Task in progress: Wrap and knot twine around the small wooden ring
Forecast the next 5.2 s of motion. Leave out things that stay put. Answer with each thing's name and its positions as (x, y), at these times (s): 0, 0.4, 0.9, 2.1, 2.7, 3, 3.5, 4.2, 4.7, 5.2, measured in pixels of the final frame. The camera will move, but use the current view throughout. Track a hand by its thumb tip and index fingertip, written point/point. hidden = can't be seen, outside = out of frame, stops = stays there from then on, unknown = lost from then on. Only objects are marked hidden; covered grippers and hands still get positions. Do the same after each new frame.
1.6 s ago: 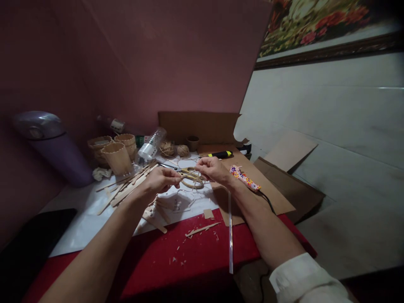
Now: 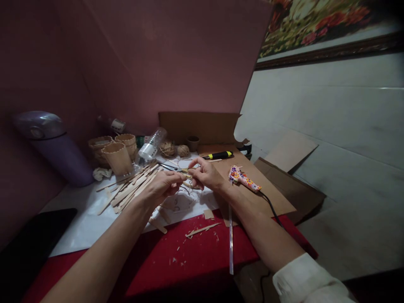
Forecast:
left hand: (187, 178)/(183, 181) (183, 174)/(179, 177) (186, 176)/(183, 179) (188, 177)/(180, 184) (187, 175)/(180, 182) (186, 180)/(183, 182) (183, 182)/(184, 184) (178, 175)/(178, 177) (181, 178)/(182, 181) (186, 179)/(184, 182)
right hand: (187, 171)/(189, 169) (188, 180)/(186, 182) (188, 174)/(189, 176) (187, 172)/(188, 176) (187, 174)/(190, 179) (187, 178)/(190, 182) (186, 180)/(191, 183) (186, 174)/(188, 172) (186, 181)/(184, 181) (189, 178)/(186, 179)

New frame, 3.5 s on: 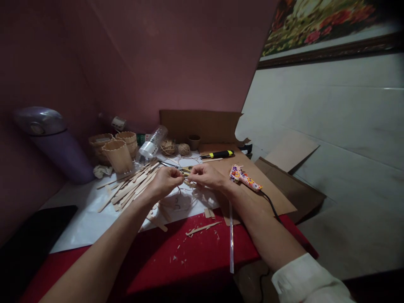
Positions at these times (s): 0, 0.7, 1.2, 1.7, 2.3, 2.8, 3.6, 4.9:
thin jute twine: (186, 177) (182, 172) (183, 175) (186, 175) (185, 175) (187, 175) (188, 169) (188, 169)
left hand: (184, 180)/(184, 182) (179, 173)/(179, 176) (182, 176)/(182, 179) (187, 177)/(184, 180) (187, 178)/(179, 182) (187, 177)/(183, 180) (186, 172)/(174, 175) (185, 171)/(178, 174)
right hand: (187, 179)/(192, 181) (187, 172)/(188, 170) (187, 179)/(185, 179) (190, 176)/(186, 177) (190, 175)/(185, 175) (190, 174)/(189, 174) (214, 155)/(215, 157) (207, 153)/(206, 153)

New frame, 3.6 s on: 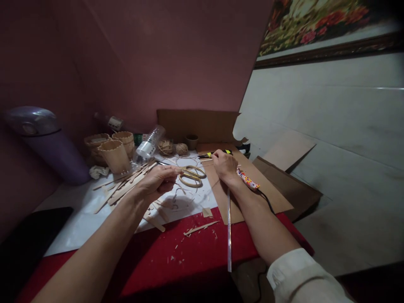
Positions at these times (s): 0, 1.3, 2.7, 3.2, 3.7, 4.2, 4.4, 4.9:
left hand: (183, 172)/(171, 175) (182, 170)/(176, 174) (181, 172)/(177, 174) (181, 171)/(177, 175) (185, 171)/(182, 175) (184, 173)/(182, 173) (184, 171)/(181, 174) (185, 171)/(177, 178)
right hand: (212, 155)/(213, 157) (205, 152)/(203, 153) (185, 178)/(186, 176) (185, 174)/(185, 173) (186, 170)/(185, 169) (186, 171)/(185, 169) (191, 169)/(188, 168) (185, 167)/(184, 169)

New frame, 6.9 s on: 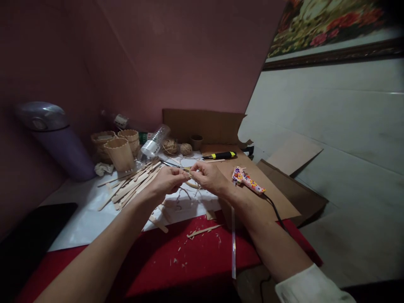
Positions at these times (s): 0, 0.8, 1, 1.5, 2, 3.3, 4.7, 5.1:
thin jute twine: (191, 174) (192, 174) (191, 174) (191, 173) (182, 171) (186, 170) (189, 169) (186, 170)
left hand: (192, 176)/(187, 181) (192, 178)/(185, 182) (191, 177)/(186, 180) (188, 176)/(176, 177) (183, 171)/(174, 174) (189, 170)/(186, 174) (188, 170)/(184, 174) (189, 171)/(183, 178)
right hand: (192, 173)/(192, 177) (192, 175)/(193, 178) (192, 175)/(192, 178) (203, 165)/(201, 165) (188, 172)/(191, 174) (189, 166)/(190, 175) (197, 167)/(195, 170) (189, 168)/(189, 171)

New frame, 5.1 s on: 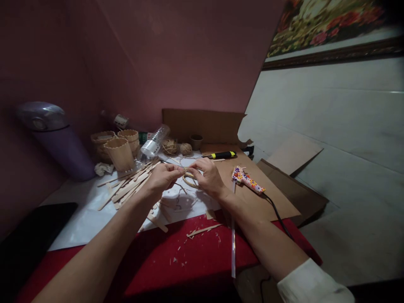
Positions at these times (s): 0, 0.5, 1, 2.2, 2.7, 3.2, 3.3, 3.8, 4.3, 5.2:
left hand: (189, 171)/(182, 177) (188, 170)/(182, 176) (188, 171)/(181, 177) (180, 168)/(174, 171) (184, 171)/(175, 174) (188, 171)/(185, 176) stops
right hand: (189, 167)/(189, 170) (188, 171)/(191, 176) (187, 172)/(189, 176) (201, 160)/(201, 162) (187, 172)/(188, 173) (188, 177)/(190, 181) (188, 177)/(190, 180) (190, 170)/(192, 174) (189, 170)/(193, 175) (192, 171)/(191, 173)

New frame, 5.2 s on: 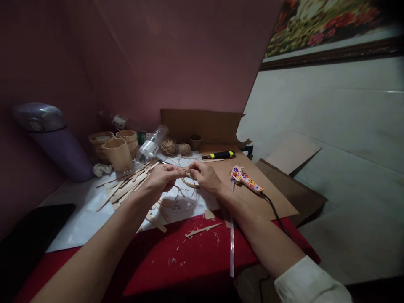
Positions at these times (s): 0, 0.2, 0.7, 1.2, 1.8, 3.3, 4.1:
right hand: (191, 170)/(190, 173) (199, 166)/(197, 168) (193, 169)/(189, 170) (189, 171)/(189, 175) (191, 173)/(189, 176) (198, 160)/(195, 161) (185, 170)/(188, 176)

